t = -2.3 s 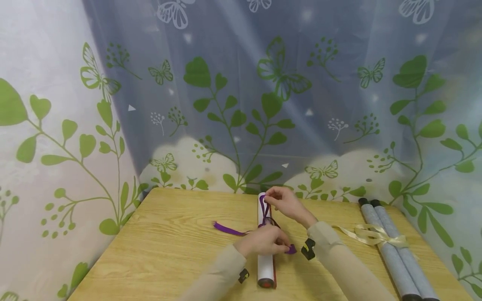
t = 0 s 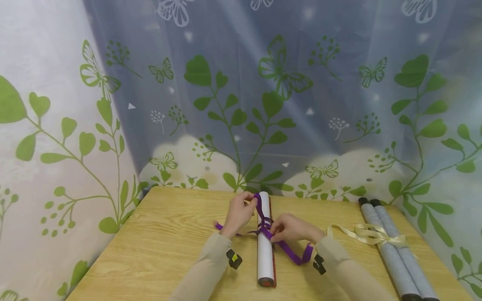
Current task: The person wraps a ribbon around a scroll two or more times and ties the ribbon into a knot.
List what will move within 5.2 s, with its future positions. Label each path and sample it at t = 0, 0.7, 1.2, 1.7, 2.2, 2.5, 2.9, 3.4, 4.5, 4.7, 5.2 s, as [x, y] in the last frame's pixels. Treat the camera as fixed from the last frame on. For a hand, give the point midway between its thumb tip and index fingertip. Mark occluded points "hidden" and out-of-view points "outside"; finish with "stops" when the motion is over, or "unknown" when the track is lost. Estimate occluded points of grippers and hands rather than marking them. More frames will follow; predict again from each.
left hand: [257, 197] [258, 197] [255, 198] [255, 199] [255, 200] [256, 200] [255, 200] [246, 206] [225, 216] stops
right hand: [270, 234] [277, 231] [268, 224] [269, 216] [270, 219] [270, 220] [271, 221] [276, 217] [287, 221] [291, 222] [294, 222]

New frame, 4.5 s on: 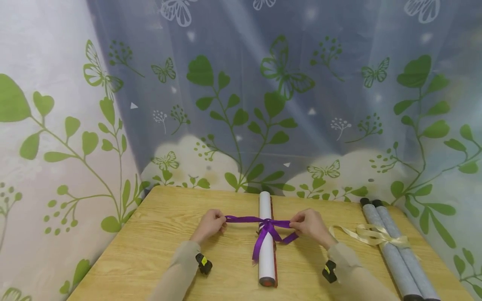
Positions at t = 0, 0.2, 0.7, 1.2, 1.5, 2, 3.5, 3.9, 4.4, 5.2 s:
left hand: [226, 216] [225, 217] [225, 218] [224, 219] [224, 219] [232, 199] [259, 230] stops
right hand: [289, 221] [292, 222] [296, 222] [298, 224] [298, 224] [295, 207] [275, 222] [276, 230] [267, 228] [272, 234]

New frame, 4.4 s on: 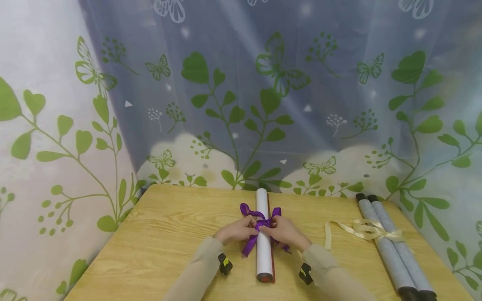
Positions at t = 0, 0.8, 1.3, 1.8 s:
white rolled scroll: [264, 234] [272, 236] [291, 236] hidden
purple ribbon: [261, 223] [268, 224] [288, 224] hidden
right hand: [264, 225] [269, 231] [286, 230] unknown

